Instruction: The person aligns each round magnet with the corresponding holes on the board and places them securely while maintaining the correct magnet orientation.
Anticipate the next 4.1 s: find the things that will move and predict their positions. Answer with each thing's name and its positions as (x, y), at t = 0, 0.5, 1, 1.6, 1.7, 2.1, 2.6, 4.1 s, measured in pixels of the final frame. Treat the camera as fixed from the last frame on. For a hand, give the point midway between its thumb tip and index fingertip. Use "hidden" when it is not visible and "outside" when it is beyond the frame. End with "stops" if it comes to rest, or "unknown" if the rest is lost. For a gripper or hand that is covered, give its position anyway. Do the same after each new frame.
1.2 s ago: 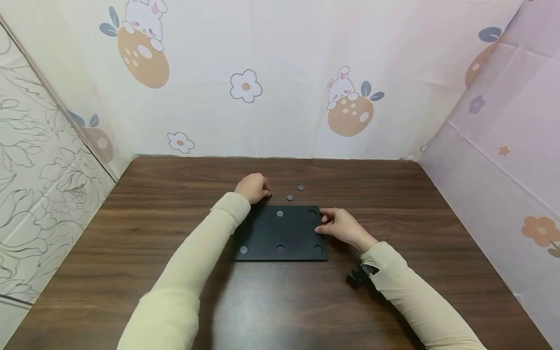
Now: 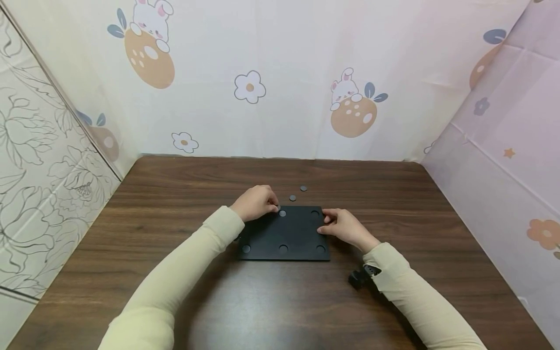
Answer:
small round gray magnet: (278, 208) (281, 216) (280, 225) (284, 238) (285, 240) (285, 247) stops
left hand: (286, 209) (289, 218) (289, 227) (292, 241) (293, 244) (293, 250) stops

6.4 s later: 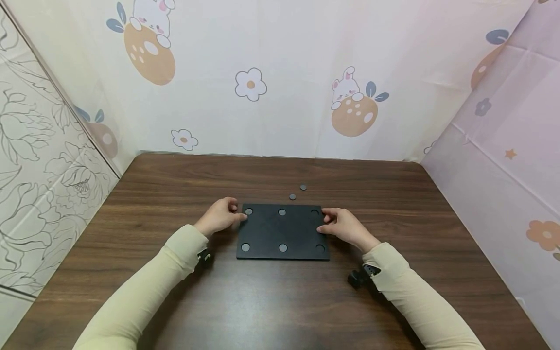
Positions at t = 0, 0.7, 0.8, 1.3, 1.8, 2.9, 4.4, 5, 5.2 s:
right hand: (330, 220) (329, 220) (329, 220) (329, 219) (328, 208) (304, 191) (300, 197) stops

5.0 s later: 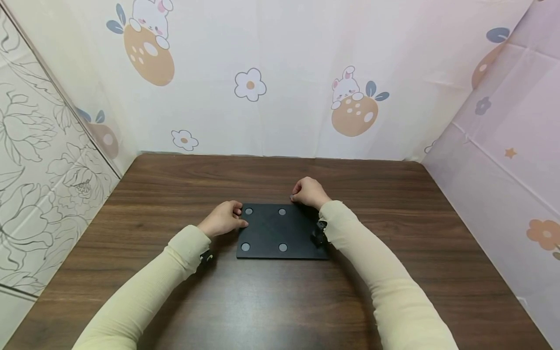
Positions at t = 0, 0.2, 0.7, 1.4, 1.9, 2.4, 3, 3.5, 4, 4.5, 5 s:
small round gray magnet: (292, 197) (292, 197) (296, 198) (307, 201) (314, 206) (320, 210) (321, 212) (318, 212) stops
right hand: (300, 199) (301, 199) (306, 200) (316, 201) (323, 206) (329, 210) (330, 214) (328, 214) (326, 213) stops

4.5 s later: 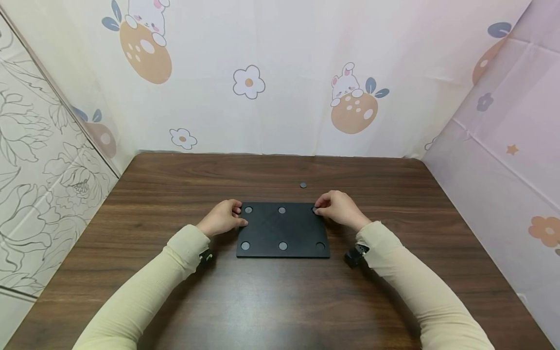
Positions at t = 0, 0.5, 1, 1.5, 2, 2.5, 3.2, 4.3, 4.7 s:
right hand: (325, 211) (323, 211) (323, 211) (323, 211) (323, 206) (319, 193) (314, 185) stops

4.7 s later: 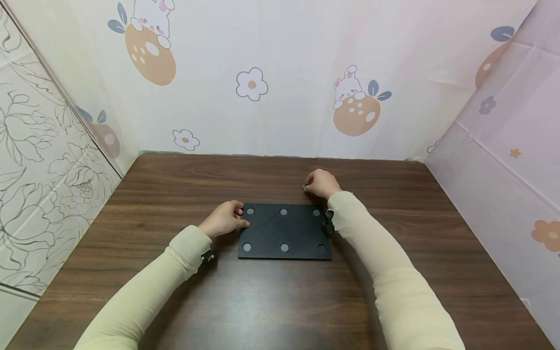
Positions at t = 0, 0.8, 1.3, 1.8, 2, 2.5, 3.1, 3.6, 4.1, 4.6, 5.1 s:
small round gray magnet: (304, 187) (305, 187) (307, 189) (311, 191) (312, 193) (315, 197) (313, 205) (312, 214) (313, 225) (315, 234) (317, 241)
right hand: (314, 187) (314, 188) (317, 190) (320, 191) (321, 192) (324, 197) (322, 206) (322, 216) (322, 228) (324, 236) (326, 244)

